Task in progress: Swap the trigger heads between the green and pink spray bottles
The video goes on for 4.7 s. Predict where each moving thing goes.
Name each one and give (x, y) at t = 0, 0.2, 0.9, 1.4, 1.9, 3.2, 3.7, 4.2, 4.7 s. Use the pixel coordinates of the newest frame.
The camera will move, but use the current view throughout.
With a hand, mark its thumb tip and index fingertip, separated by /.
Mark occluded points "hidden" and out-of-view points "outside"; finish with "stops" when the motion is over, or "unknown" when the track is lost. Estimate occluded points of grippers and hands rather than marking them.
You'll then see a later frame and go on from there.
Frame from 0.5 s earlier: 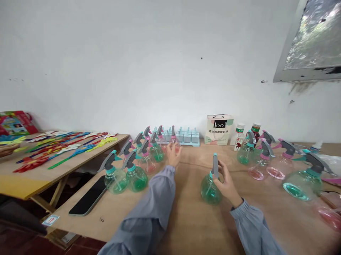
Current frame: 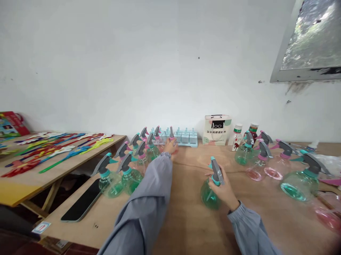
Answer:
green spray bottle: (212, 188) (211, 191) (209, 208) (209, 207) (207, 207) (262, 197) (281, 185) (282, 188) (282, 188)
pink spray bottle: (171, 142) (175, 151) (180, 169) (180, 169) (181, 169) (181, 169) (181, 169) (188, 173) (205, 185)
left hand: (178, 143)/(177, 139) (181, 154)/(181, 148) (187, 176)/(186, 166) (187, 177)/(187, 166) (187, 177)/(187, 166) (187, 177)/(188, 166) (187, 177)/(187, 166) (194, 183)/(195, 170) (188, 189)/(191, 181)
right hand: (209, 178)/(212, 164) (210, 174)/(208, 171) (207, 175)/(202, 174) (211, 174)/(207, 174) (209, 175)/(205, 174) (267, 174)/(270, 172) (283, 165)/(295, 167) (252, 177)/(260, 172) (199, 171)/(201, 158)

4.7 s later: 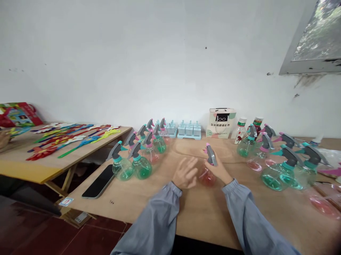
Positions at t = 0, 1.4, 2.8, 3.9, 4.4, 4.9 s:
pink spray bottle: (208, 170) (210, 185) (207, 182) hidden hidden (306, 200)
green spray bottle: (141, 164) (182, 162) (182, 163) (182, 162) (182, 163) (186, 164)
left hand: (192, 175)/(195, 169) (186, 161)/(178, 154) (186, 162)/(179, 154) (185, 161)/(178, 153) (185, 161)/(179, 154) (184, 164)/(181, 154)
right hand: (202, 160)/(204, 148) (210, 166)/(204, 164) (209, 164)/(203, 157) unknown

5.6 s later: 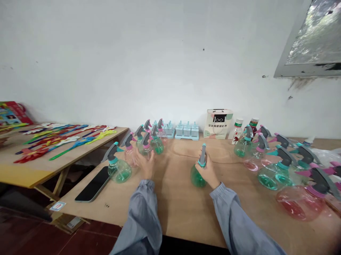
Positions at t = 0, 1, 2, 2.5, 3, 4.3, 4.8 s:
green spray bottle: (200, 171) (208, 186) (206, 185) (207, 182) (225, 161) (229, 144) (229, 144)
pink spray bottle: (146, 152) (175, 159) (176, 159) (176, 159) (176, 159) (177, 159) (193, 165)
left hand: (152, 150)/(137, 145) (182, 164)/(173, 157) (182, 165)/(174, 157) (182, 164)/(174, 157) (182, 165)/(174, 157) (182, 166)/(175, 158) (195, 176)/(190, 161)
right hand: (196, 162)/(201, 149) (209, 165)/(202, 160) (210, 163)/(205, 160) (210, 162)/(206, 161) (223, 151)/(224, 148) (224, 147)/(237, 144) (205, 163)/(211, 149)

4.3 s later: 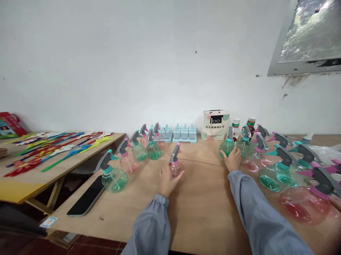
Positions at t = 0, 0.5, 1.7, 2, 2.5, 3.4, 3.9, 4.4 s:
pink spray bottle: (175, 164) (191, 170) (214, 191) (211, 192) (209, 188) (209, 188) (224, 169) (241, 163)
green spray bottle: (153, 148) (153, 148) (172, 167) (178, 171) stops
left hand: (181, 171)/(173, 164) (194, 181)/(188, 165) (177, 164)/(170, 159) (183, 172)/(176, 167) stops
right hand: (223, 149)/(236, 145) (204, 167)/(209, 152) (211, 167)/(203, 163) (210, 169)/(205, 167) (211, 167)/(204, 162) (211, 168)/(205, 164) (231, 155)/(230, 154) (235, 157)/(242, 154)

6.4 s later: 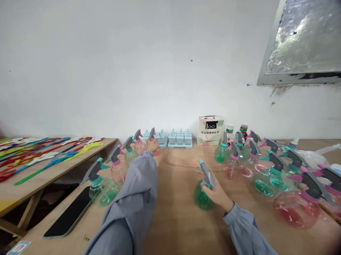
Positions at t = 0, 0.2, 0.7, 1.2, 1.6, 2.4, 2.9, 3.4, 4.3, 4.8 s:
green spray bottle: (205, 191) (205, 190) (212, 200) (211, 201) (210, 201) (210, 201) (228, 189) (243, 185) (243, 177) (243, 177)
pink spray bottle: (153, 142) (153, 146) (165, 170) (167, 172) (167, 172) (167, 172) (167, 171) (167, 173) (192, 180) (208, 191)
left hand: (157, 144)/(157, 140) (158, 149)/(158, 144) (173, 173)/(173, 166) (173, 176)/(173, 168) (172, 176)/(173, 168) (172, 176)/(173, 168) (172, 176)/(173, 168) (172, 176)/(173, 168) (196, 197)/(199, 180) (113, 174)/(75, 181)
right hand: (201, 184)/(198, 167) (200, 181)/(199, 168) (213, 174)/(203, 169) (212, 177)/(206, 172) (209, 179)/(207, 173) (211, 178)/(207, 174) (229, 172)/(229, 170) (241, 169)/(245, 165) (205, 181)/(212, 168) (199, 182)/(200, 170)

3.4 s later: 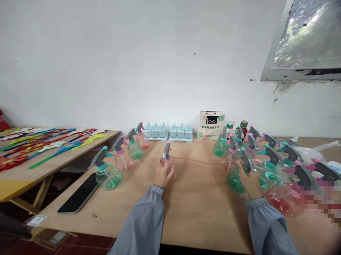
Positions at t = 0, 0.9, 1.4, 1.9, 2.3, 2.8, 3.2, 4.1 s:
green spray bottle: (238, 176) (238, 168) stops
pink spray bottle: (166, 162) (190, 170) (204, 179) (205, 185) (202, 186) (196, 188) (200, 192) (201, 188)
green spray bottle: (108, 174) (108, 174) (108, 174) (137, 180) (174, 164) stops
left hand: (171, 166)/(172, 159) (193, 185)/(196, 171) (117, 161)/(83, 165) (141, 180)/(136, 166) (180, 171)/(173, 163) stops
right hand: (237, 161)/(242, 158) (202, 171)/(209, 159) (196, 171)/(198, 161) (205, 167)/(203, 162) (203, 165)/(199, 164) (200, 167)/(198, 165) (202, 169)/(199, 166) (204, 167)/(203, 167)

